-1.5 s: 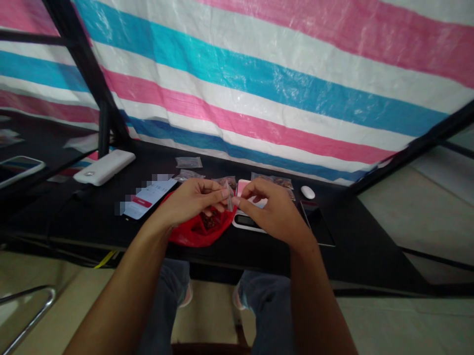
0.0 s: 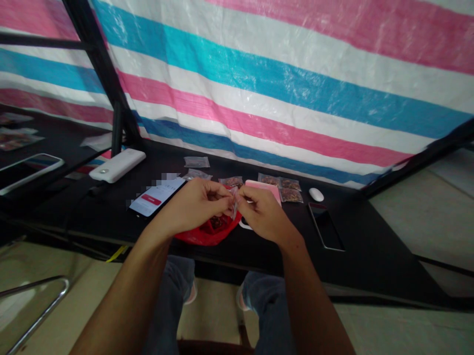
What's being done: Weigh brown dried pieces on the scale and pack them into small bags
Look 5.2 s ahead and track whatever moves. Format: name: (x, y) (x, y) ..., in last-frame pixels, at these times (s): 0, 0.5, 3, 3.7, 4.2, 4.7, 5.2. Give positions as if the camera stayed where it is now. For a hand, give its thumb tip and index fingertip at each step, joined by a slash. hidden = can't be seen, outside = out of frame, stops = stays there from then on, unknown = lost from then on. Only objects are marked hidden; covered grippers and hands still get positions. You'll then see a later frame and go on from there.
small clear zip bag: (233, 203) (234, 204) (210, 201) (231, 163) (228, 170) stops
small clear zip bag: (232, 181) (232, 181) (232, 181) (232, 181) (232, 181) (234, 182) (244, 175)
left hand: (234, 203)/(235, 210) (229, 203)/(226, 203) (207, 202)/(207, 199) (238, 170)/(231, 163) (225, 168)/(222, 169) (225, 178)/(217, 184) (240, 184)/(235, 183)
right hand: (236, 199)/(242, 212) (243, 200)/(251, 210) (239, 198)/(238, 203) (277, 169)/(277, 170) (275, 173)/(272, 174) (266, 173)/(263, 178) (236, 182)/(238, 196)

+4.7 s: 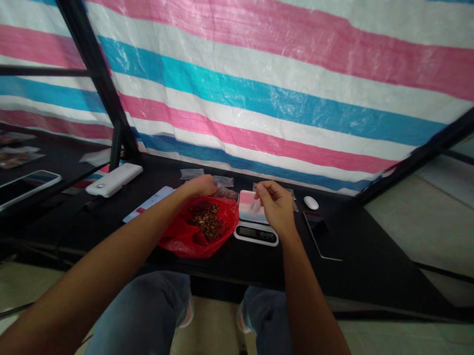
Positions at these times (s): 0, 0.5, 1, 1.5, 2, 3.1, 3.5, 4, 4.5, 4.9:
small clear zip bag: (225, 193) (225, 190) (216, 210) (218, 211) (196, 200) (199, 217) (196, 219) (200, 216) (202, 211) (197, 211)
left hand: (219, 189)/(212, 195) (229, 196)/(226, 195) (227, 222)/(223, 225) (222, 231)/(220, 206) (212, 207)/(206, 202) (193, 221)/(200, 209) (190, 219)/(196, 212) (188, 219)/(198, 210) (187, 217)/(209, 201) (191, 201)/(198, 205)
right hand: (256, 184)/(254, 188) (226, 193)/(229, 207) (221, 210)/(225, 225) (229, 210)/(235, 221) (231, 198)/(228, 211) (229, 201)/(228, 212) (230, 200)/(229, 211) (227, 204)/(226, 214) (237, 196)/(238, 204) (246, 194)/(245, 201)

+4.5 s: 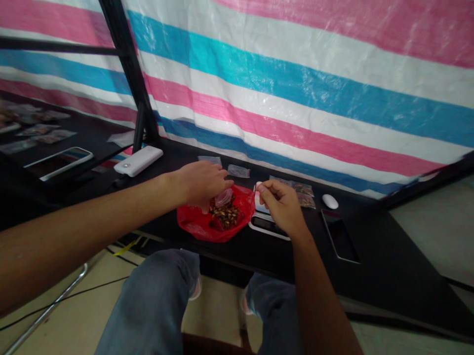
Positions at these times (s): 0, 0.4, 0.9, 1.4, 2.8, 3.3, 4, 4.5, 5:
left hand: (206, 202)/(228, 188) (211, 186)/(217, 192) (212, 194)/(220, 196) (206, 195)/(218, 190) (207, 188)/(205, 195) (209, 189)/(207, 196) (211, 190)/(218, 191) (213, 201)/(217, 196) (215, 198)/(215, 198)
right hand: (258, 185)/(257, 194) (268, 184)/(266, 191) (305, 185)/(302, 187) (294, 203)/(293, 201) (300, 196)/(298, 200) (298, 196)/(296, 200) stops

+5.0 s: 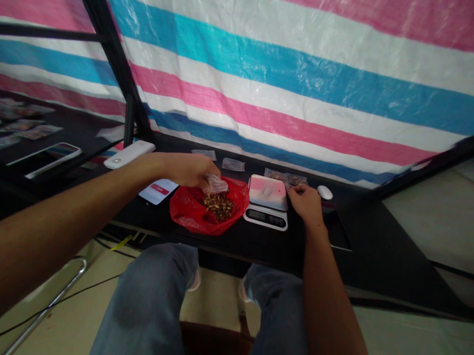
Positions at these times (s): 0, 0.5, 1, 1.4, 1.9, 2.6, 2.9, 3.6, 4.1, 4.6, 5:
small clear zip bag: (216, 183) (216, 181) (227, 171) (234, 173) stops
small clear zip bag: (293, 185) (292, 186) (296, 185) (311, 173) (250, 179) (233, 190) (231, 191) (213, 174) (212, 187) (212, 191) (211, 194)
left hand: (208, 191)/(208, 192) (205, 189)/(210, 186) (234, 162)/(234, 165) (244, 149)/(244, 150) (253, 173)/(241, 193) (238, 190)/(231, 206) (232, 190)/(223, 204) (226, 180)/(226, 178) (209, 197)/(208, 184) (205, 191)/(208, 185) (205, 187)/(211, 184)
right hand: (289, 190)/(288, 193) (289, 189)/(287, 193) (297, 184)/(295, 192) (320, 172)/(313, 174) (250, 188)/(248, 196) (238, 193)/(239, 206) (241, 194)/(246, 204) (239, 178)/(236, 188) (241, 179)/(239, 190) (241, 180)/(239, 189) (237, 202)/(239, 203)

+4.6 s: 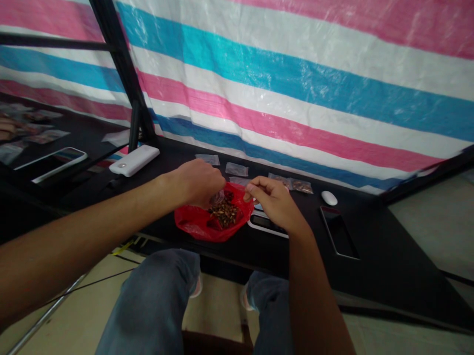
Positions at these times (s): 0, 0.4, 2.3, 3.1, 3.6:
small clear zip bag: (217, 197) (216, 199) (213, 187) (234, 176) (234, 176)
left hand: (210, 197)/(212, 191) (210, 193)/(216, 190) (206, 195)/(221, 192) (216, 187)/(221, 184) unknown
right hand: (247, 186)/(245, 196) (242, 208)/(244, 208) (258, 199)/(263, 210) (256, 202)/(258, 214) (251, 204)/(256, 216)

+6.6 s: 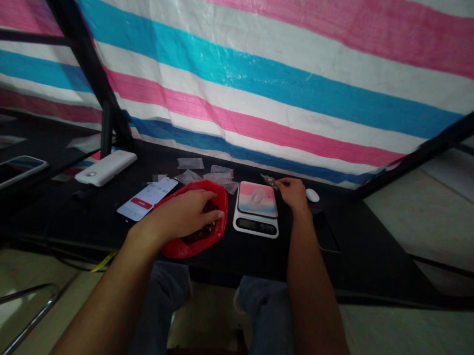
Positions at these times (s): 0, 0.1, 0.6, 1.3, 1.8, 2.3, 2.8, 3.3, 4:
small clear zip bag: (270, 180) (273, 181) (221, 192) (208, 188) (198, 192) (205, 212) (209, 218) (205, 203) (197, 201)
left hand: (223, 211)/(220, 208) (225, 201)/(223, 201) (227, 180)/(221, 194) (211, 188)/(202, 194) (208, 190)/(196, 200) (221, 212)/(204, 223) (217, 214)/(202, 222) (217, 227)/(213, 190) (196, 212)/(198, 198)
right hand: (276, 182)/(273, 183) (280, 180)/(277, 182) (235, 195)/(230, 195) (266, 229)/(281, 238) (264, 195)/(275, 214) (196, 222)/(207, 223) (214, 216)/(219, 225) (217, 203)/(218, 213) (218, 187)/(222, 198)

